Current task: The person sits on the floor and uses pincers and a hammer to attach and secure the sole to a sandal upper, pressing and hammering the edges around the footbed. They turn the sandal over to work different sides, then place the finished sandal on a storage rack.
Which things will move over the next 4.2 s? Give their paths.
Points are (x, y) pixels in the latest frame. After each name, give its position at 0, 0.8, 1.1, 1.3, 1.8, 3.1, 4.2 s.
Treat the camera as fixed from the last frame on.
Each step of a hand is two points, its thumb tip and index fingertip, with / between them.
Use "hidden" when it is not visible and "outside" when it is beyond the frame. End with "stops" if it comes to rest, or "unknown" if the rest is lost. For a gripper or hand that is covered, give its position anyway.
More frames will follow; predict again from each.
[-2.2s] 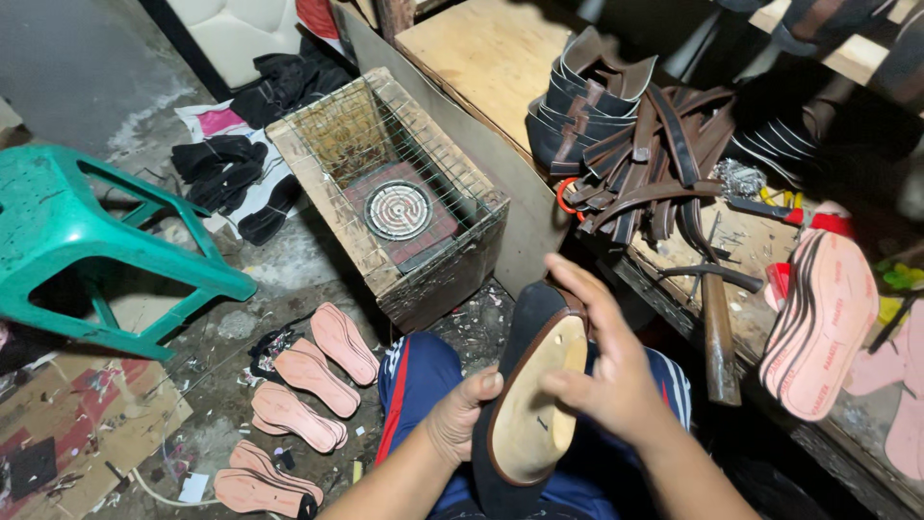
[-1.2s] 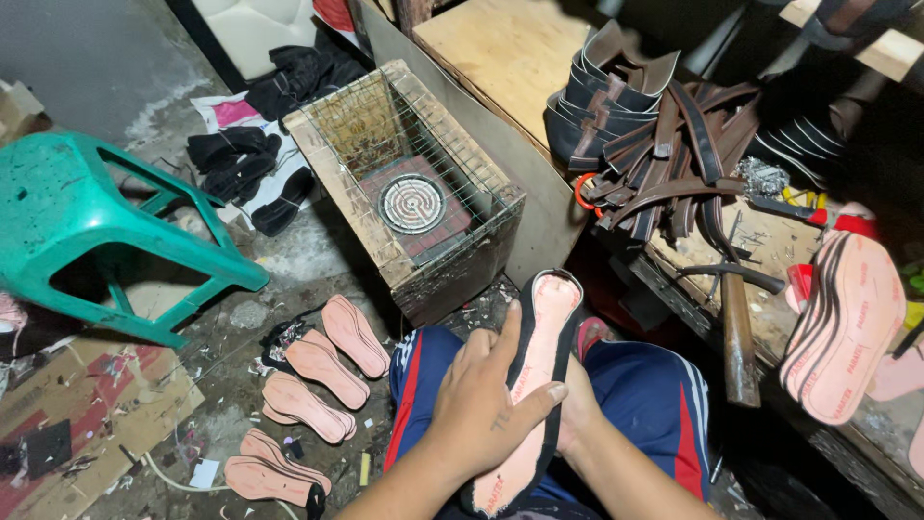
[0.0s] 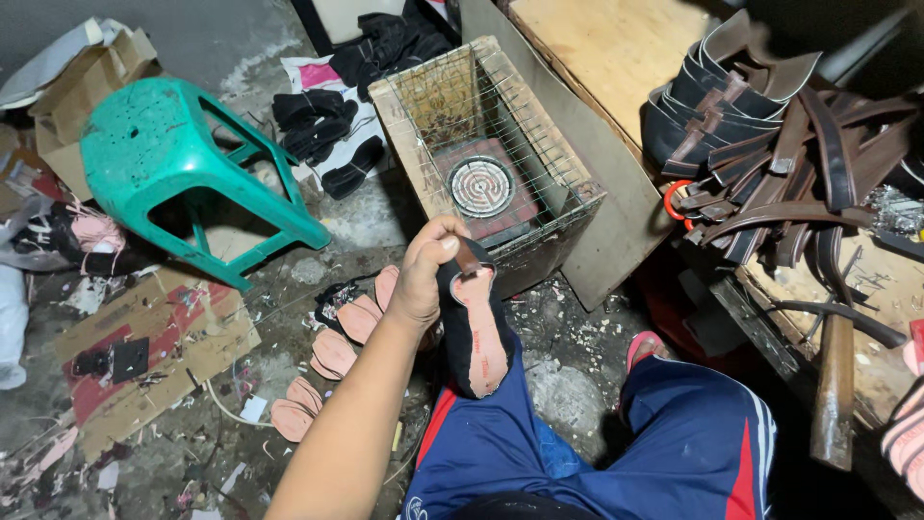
black shoe on a wooden last with pink insole: (474, 318) (487, 342) (479, 336) (479, 336) (501, 363) (477, 312) (484, 399)
metal pincers with grey handles: hidden (511, 415) (497, 408) (490, 415) (529, 454) (861, 279) (853, 301)
left hand: (448, 243)/(464, 239) (493, 276)/(505, 282) (483, 272)/(495, 279) (485, 273)/(496, 280) (507, 312)/(513, 311) (484, 296)/(469, 238) (499, 313)/(505, 299)

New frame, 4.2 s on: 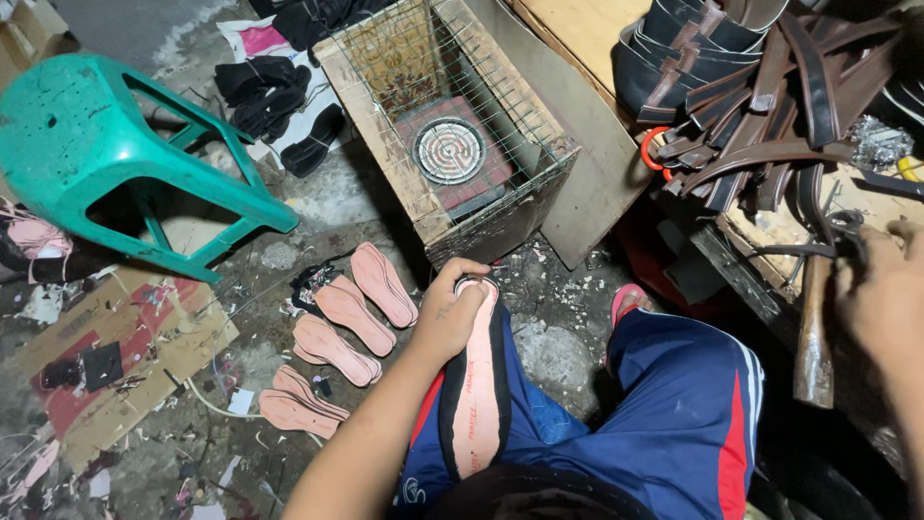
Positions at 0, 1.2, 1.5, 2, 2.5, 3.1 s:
black shoe on a wooden last with pink insole: (474, 378) (504, 352) (479, 367) (460, 376) (435, 381) (470, 372)
metal pincers with grey handles: (852, 243) (864, 260) stops
hammer with wooden handle: (814, 312) (814, 312) (814, 312) (814, 312) (826, 293) (623, 365)
left hand: (481, 287)/(486, 271) (480, 279)/(497, 254) (461, 268)/(507, 275) (434, 282)/(492, 290) (388, 281)/(415, 285) (456, 266)/(468, 273)
right hand: (834, 256)/(853, 232) (517, 356)/(515, 322) (508, 415)/(509, 346) (553, 379)/(554, 338) (801, 340)/(849, 299) (603, 389)/(611, 368)

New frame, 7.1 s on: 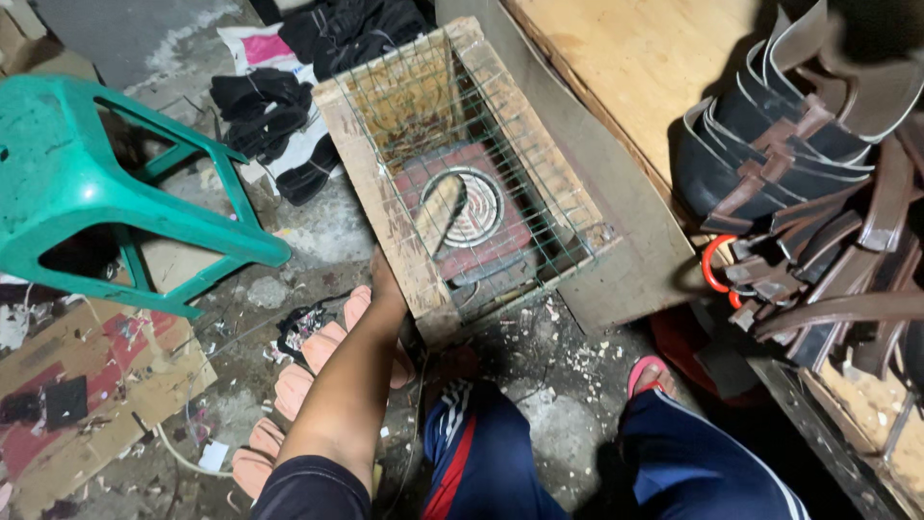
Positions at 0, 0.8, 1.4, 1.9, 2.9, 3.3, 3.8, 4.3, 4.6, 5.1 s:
black shoe on a wooden last with pink insole: (437, 224) outside outside outside outside outside outside outside outside outside
left hand: (421, 237)/(400, 222) outside outside outside outside outside outside outside outside outside

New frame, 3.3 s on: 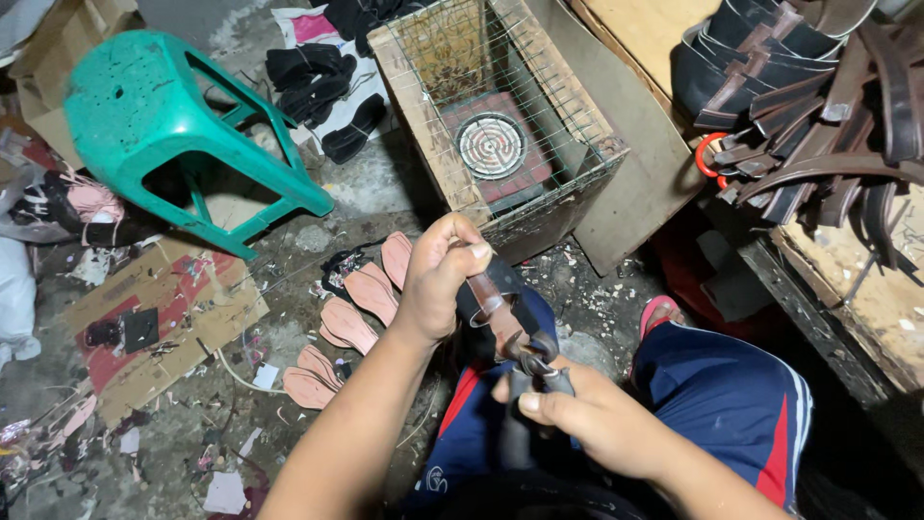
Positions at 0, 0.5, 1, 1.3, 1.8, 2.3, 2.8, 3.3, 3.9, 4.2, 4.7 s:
black shoe on a wooden last with pink insole: (498, 306) (488, 317) (512, 314) (495, 311) (498, 321) (522, 289) (531, 291) (523, 328) (524, 398) (506, 338) (508, 321)
metal pincers with grey handles: (534, 381) (554, 383) (598, 317) (545, 391) (559, 394) (564, 310) (585, 314) (614, 388) (581, 424) (575, 356) (551, 395)
left hand: (482, 251)/(478, 250) (482, 282)/(481, 269) (512, 280)/(501, 271) (490, 263)/(484, 256) (502, 294)/(494, 279) (536, 218)/(516, 233) (552, 230)/(532, 240) (541, 305)/(531, 279) (538, 394)/(516, 356) (498, 295)/(493, 292) (497, 268)/(504, 278)
right hand: (530, 395)/(502, 365) (546, 397)/(526, 389) (553, 336)/(567, 304) (543, 373)/(519, 346) (549, 379)/(513, 377) (588, 331)/(581, 278) (587, 333)/(599, 289) (576, 397)/(592, 351) (555, 419)/(560, 384) (553, 370)/(553, 331) (551, 428)/(543, 354)

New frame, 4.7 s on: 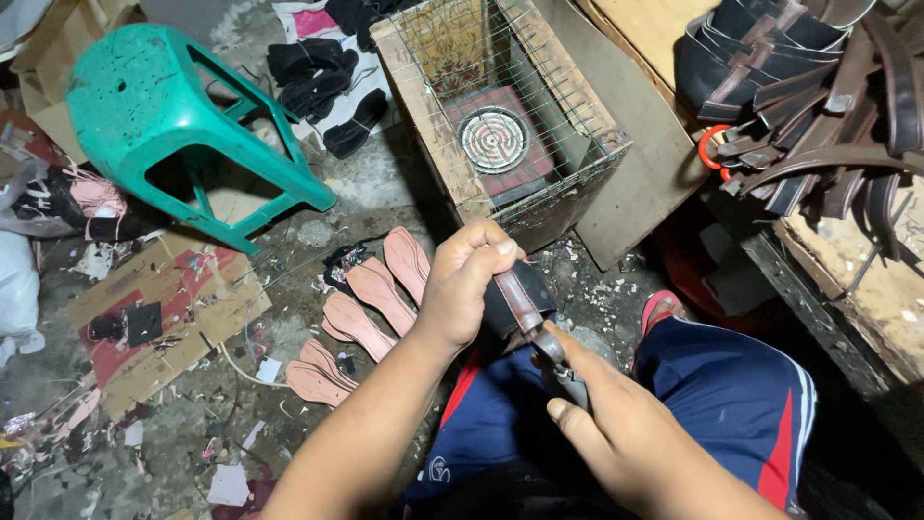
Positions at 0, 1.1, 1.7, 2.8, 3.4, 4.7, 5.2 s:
black shoe on a wooden last with pink insole: (515, 303) (498, 290) (481, 294) (486, 305) (480, 291) (482, 305) (476, 307)
metal pincers with grey handles: (560, 370) (536, 324) (516, 339) (514, 324) (512, 322) (506, 332) (504, 335)
left hand: (504, 250)/(511, 261) (483, 239)/(496, 235) (480, 307)/(477, 253) (488, 305)/(491, 266) (484, 298)/(491, 263) (473, 317)/(469, 274) (469, 318)/(467, 280)
right hand: (558, 406)/(550, 334) (552, 364)/(574, 344) (523, 371)/(540, 348) (550, 359)/(544, 316) (532, 349)/(532, 314) (502, 348)/(531, 335) (491, 356)/(521, 342)

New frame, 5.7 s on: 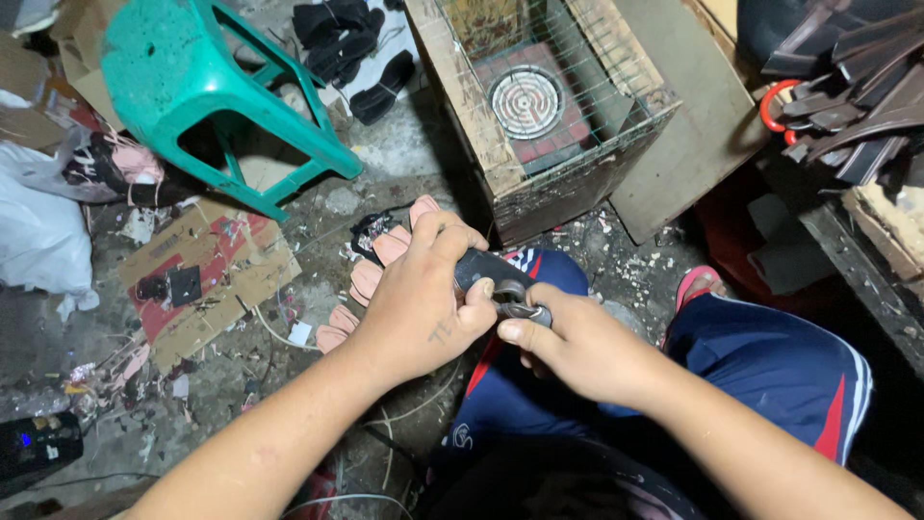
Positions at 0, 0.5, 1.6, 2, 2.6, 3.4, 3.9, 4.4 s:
black shoe on a wooden last with pink insole: (491, 277) (484, 274) (604, 375) (592, 395) (603, 399) (644, 388) (644, 378) (631, 369)
metal pincers with grey handles: (523, 308) (513, 306) (551, 394) (545, 425) (571, 462) outside outside hidden
hammer with wooden handle: hidden hidden hidden hidden hidden hidden outside (679, 401)
left hand: (484, 289)/(479, 247) (478, 286)/(471, 243) (531, 373)/(539, 339) (529, 398)/(525, 358) (545, 396)/(534, 355) (587, 373)/(572, 329) (585, 394)/(579, 323) (579, 393)/(573, 321)
right hand: (503, 332)/(528, 327) (493, 323)/(518, 317) (568, 428)/(577, 408) (554, 453)/(571, 429) (594, 482)/(598, 451) outside (896, 498)/(894, 471) (655, 430)/(674, 411)

